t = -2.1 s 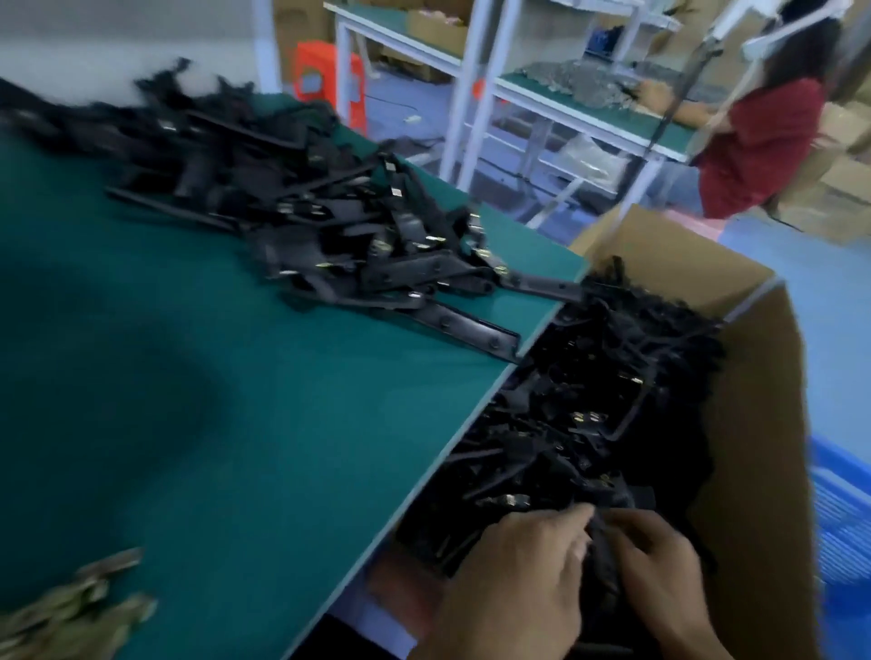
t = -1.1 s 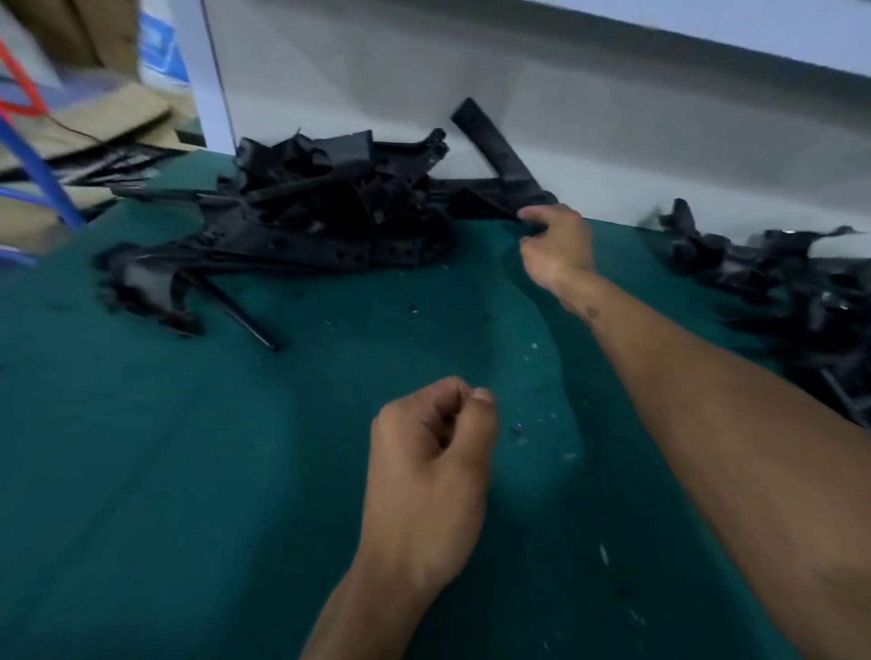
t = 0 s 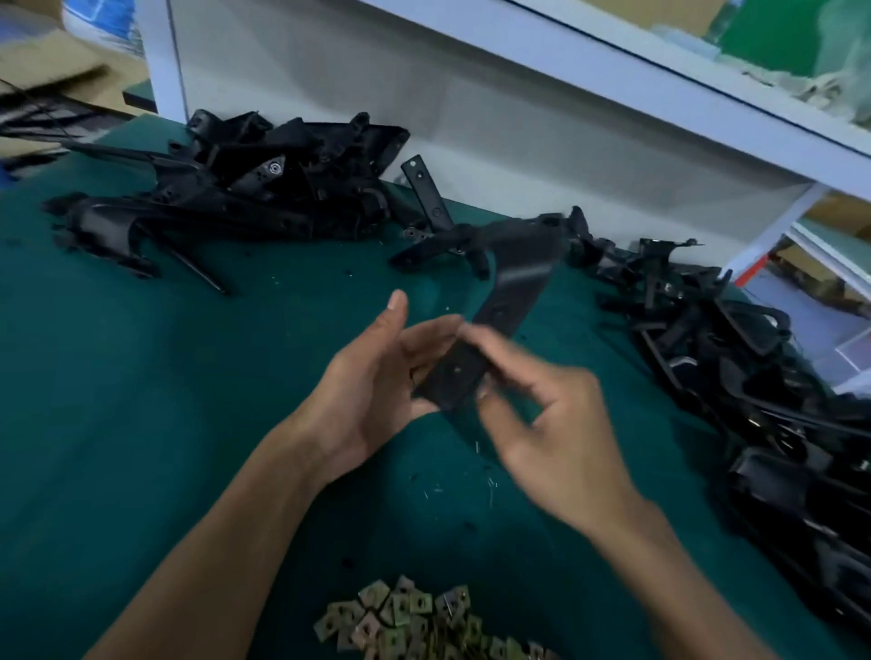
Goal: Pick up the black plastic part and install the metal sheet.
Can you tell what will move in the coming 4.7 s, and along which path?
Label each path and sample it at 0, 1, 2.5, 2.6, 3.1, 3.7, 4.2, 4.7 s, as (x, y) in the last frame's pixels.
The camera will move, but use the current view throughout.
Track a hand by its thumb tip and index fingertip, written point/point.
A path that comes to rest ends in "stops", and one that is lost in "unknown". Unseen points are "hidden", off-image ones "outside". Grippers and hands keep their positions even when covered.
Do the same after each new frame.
black angled plastic bracket: (506, 297) (467, 417) (467, 397) (465, 395) (469, 394) (463, 394) (460, 394) (453, 391)
small brass-colored metal clip: hidden hidden (498, 365) (496, 367) (483, 381) (484, 378) (482, 386) (469, 397)
left hand: (406, 297)/(468, 327) (471, 385)/(413, 424) (456, 378)/(415, 412) (456, 376)/(411, 406) (472, 381)/(425, 397) (470, 380)/(415, 397) (465, 379)/(418, 397) (454, 371)/(410, 396)
right hand: (481, 389)/(461, 327) (577, 645)/(564, 600) (499, 378)/(500, 365) (492, 378)/(499, 368) (480, 383)/(494, 376) (485, 381)/(494, 373) (480, 385)/(490, 379) (471, 396)/(478, 397)

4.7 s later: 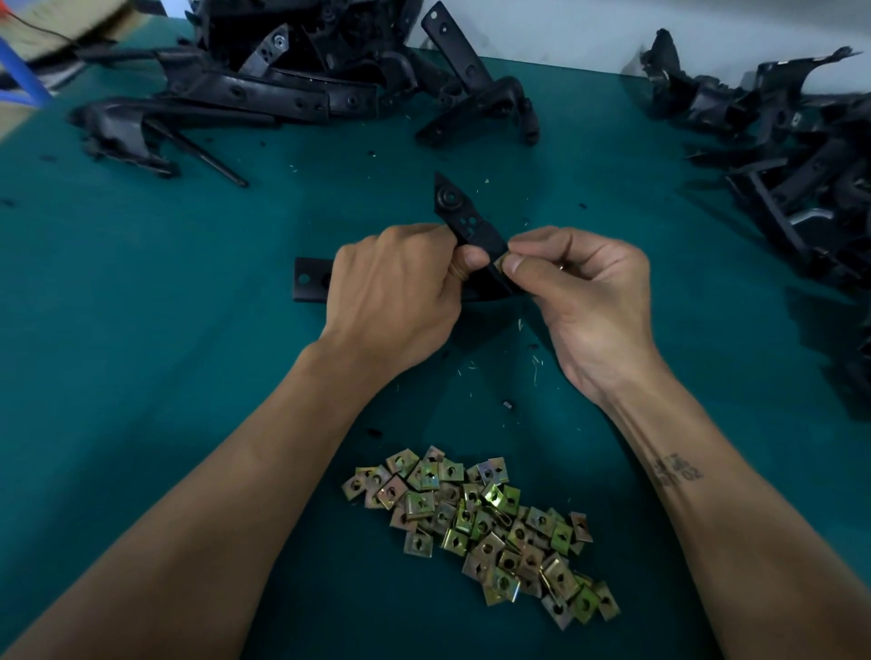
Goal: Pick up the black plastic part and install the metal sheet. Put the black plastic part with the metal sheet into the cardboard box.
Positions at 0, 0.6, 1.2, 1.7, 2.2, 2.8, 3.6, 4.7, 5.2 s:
black angled plastic bracket: (472, 245) (477, 247) (486, 251) (492, 266) (504, 281) (504, 285) (507, 286) outside outside
small brass-colored metal clip: (502, 263) (512, 260) (521, 269) (523, 283) (528, 302) (528, 304) (532, 307) outside outside
small brass-colored metal clip: hidden hidden (606, 343) (550, 229) (527, 244) (519, 246) (507, 257) outside outside
left hand: (481, 232)/(435, 269) (472, 229)/(426, 276) (483, 233)/(439, 283) (486, 241)/(438, 291) (497, 256)/(446, 299) (498, 261)/(451, 299) (496, 262)/(458, 298) unknown
right hand: (505, 262)/(512, 260) (531, 433)/(510, 406) (603, 364)/(609, 344) (553, 240)/(554, 217) (533, 251)/(540, 228) (522, 249)/(529, 224) (512, 263)/(524, 258) outside outside

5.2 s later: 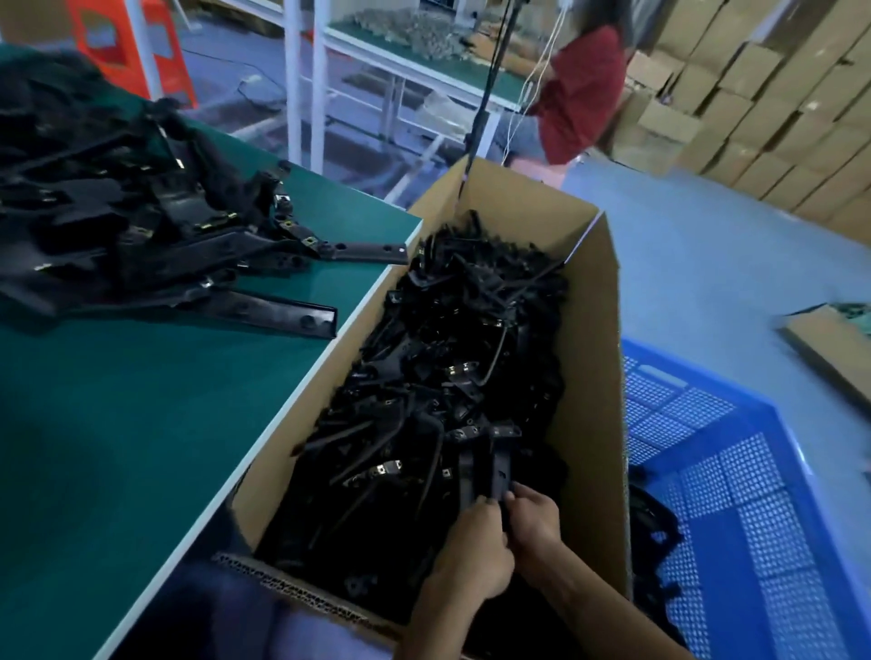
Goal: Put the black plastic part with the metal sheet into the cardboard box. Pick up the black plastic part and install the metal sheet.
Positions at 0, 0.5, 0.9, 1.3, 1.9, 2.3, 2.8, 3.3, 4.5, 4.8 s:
right hand: (508, 499)/(510, 482) (477, 490)/(464, 470) outside outside unknown

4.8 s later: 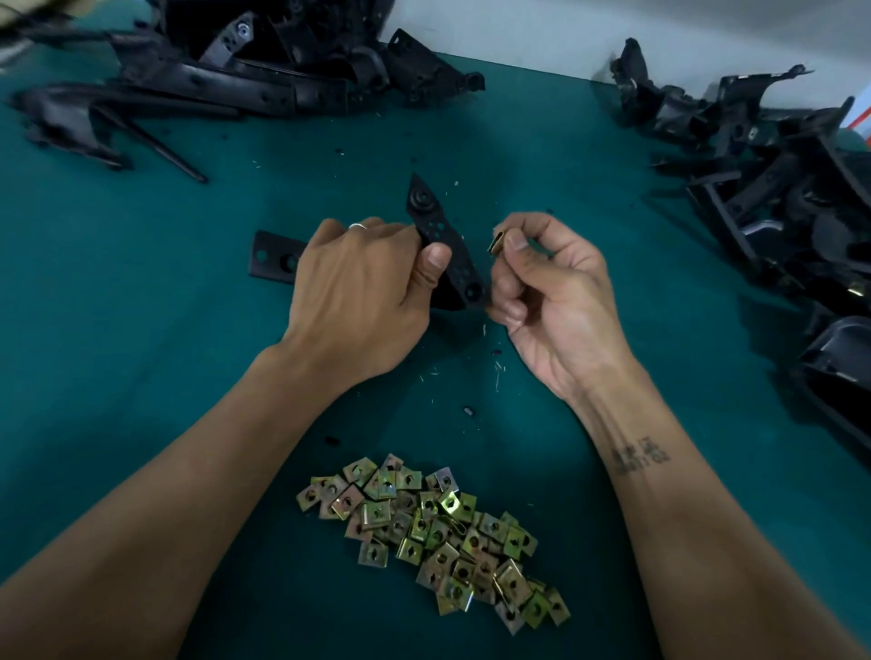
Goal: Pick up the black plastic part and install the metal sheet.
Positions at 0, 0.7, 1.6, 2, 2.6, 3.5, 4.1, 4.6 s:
black angled plastic bracket: (440, 254) (440, 259) (437, 248) (434, 247) (432, 246) (440, 248) (453, 262) (454, 268)
small brass-colored metal clip: (497, 242) (487, 253) (480, 261) (465, 270) (465, 260) (471, 268) (477, 288) (478, 293)
small brass-colored metal clip: hidden hidden hidden hidden hidden (565, 283) (489, 221) (477, 232)
left hand: (439, 226)/(396, 276) (441, 234)/(398, 278) (446, 236)/(399, 269) (443, 233)/(400, 268) (437, 223)/(390, 270) (438, 221)/(400, 270) (455, 245)/(416, 276) (455, 252)/(414, 282)
right hand: (499, 243)/(501, 243) (490, 266)/(495, 248) (482, 264)/(497, 259) (485, 259)/(480, 273) (525, 380)/(515, 339) (563, 299)/(559, 272) (482, 236)/(487, 223) (473, 243)/(487, 241)

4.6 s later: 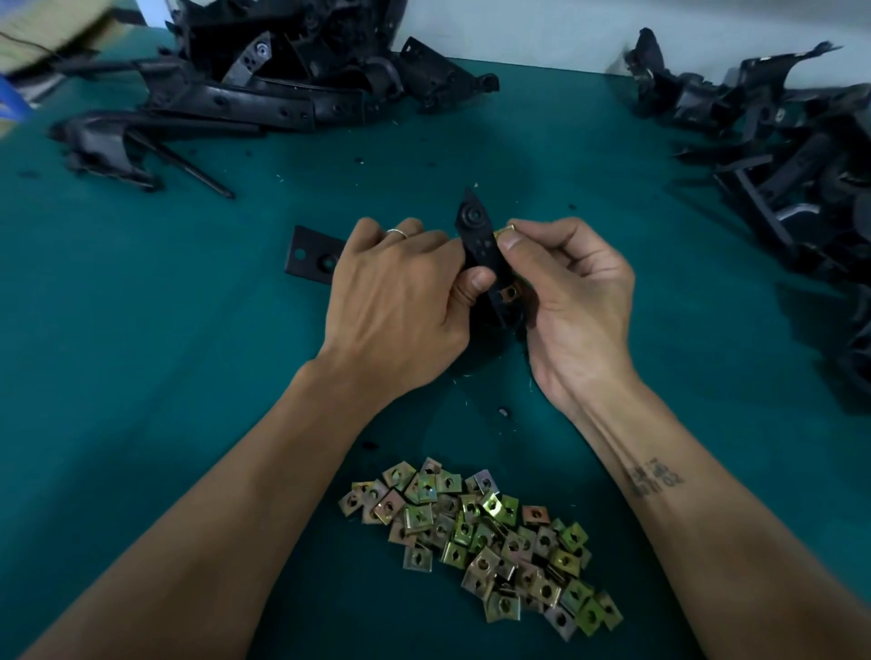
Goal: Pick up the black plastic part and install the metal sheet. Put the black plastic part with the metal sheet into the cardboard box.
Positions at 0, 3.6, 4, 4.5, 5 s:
black angled plastic bracket: (441, 76) (441, 76) (441, 76) (451, 65) (477, 153)
left hand: (484, 253)/(444, 284) (714, 348)/(747, 386) (429, 196)/(427, 230) (435, 186)/(427, 229) (368, 135)/(451, 173)
right hand: (500, 243)/(516, 239) (795, 576)/(812, 623) (484, 105)/(472, 84) (478, 81)/(485, 74) (570, 166)/(561, 178)

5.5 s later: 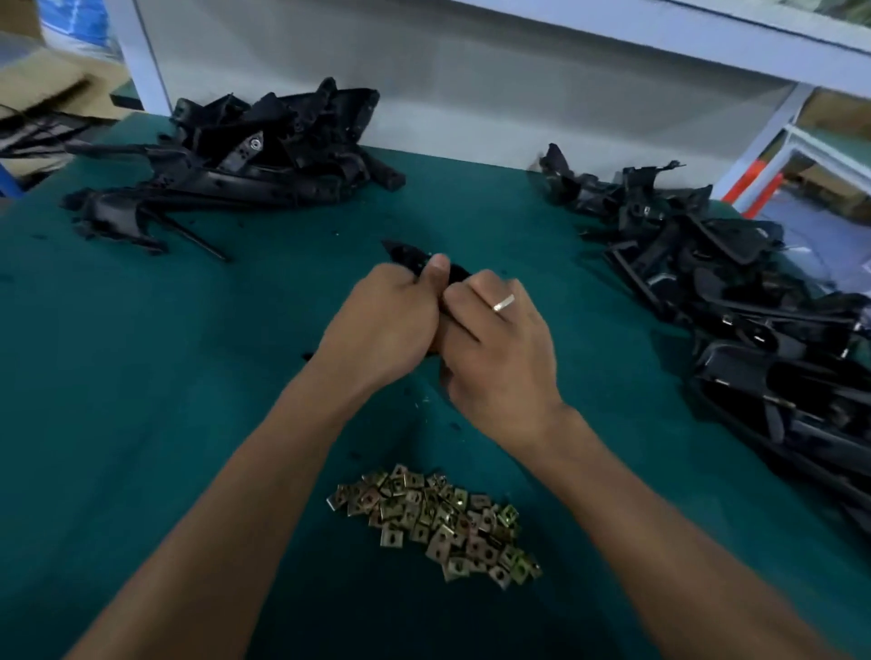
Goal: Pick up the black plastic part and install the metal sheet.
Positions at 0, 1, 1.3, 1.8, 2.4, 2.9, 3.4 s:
black angled plastic bracket: (433, 275) (416, 332) (417, 329) (434, 318) (415, 328) (415, 293) (390, 301)
small brass-colored metal clip: hidden (519, 444) (492, 312) (483, 287) (504, 294) (478, 296) (457, 311)
left hand: (449, 252)/(427, 326) (429, 319)/(382, 353) (429, 334)/(385, 360) (437, 258)/(371, 320) (458, 347)/(441, 322) (413, 265)/(405, 289) (416, 295)/(406, 305)
right hand: (463, 313)/(446, 326) (523, 450)/(525, 448) (486, 323)/(488, 307) (484, 295)/(484, 281) (507, 298)/(503, 289) (481, 308)/(483, 297) (465, 318)/(465, 303)

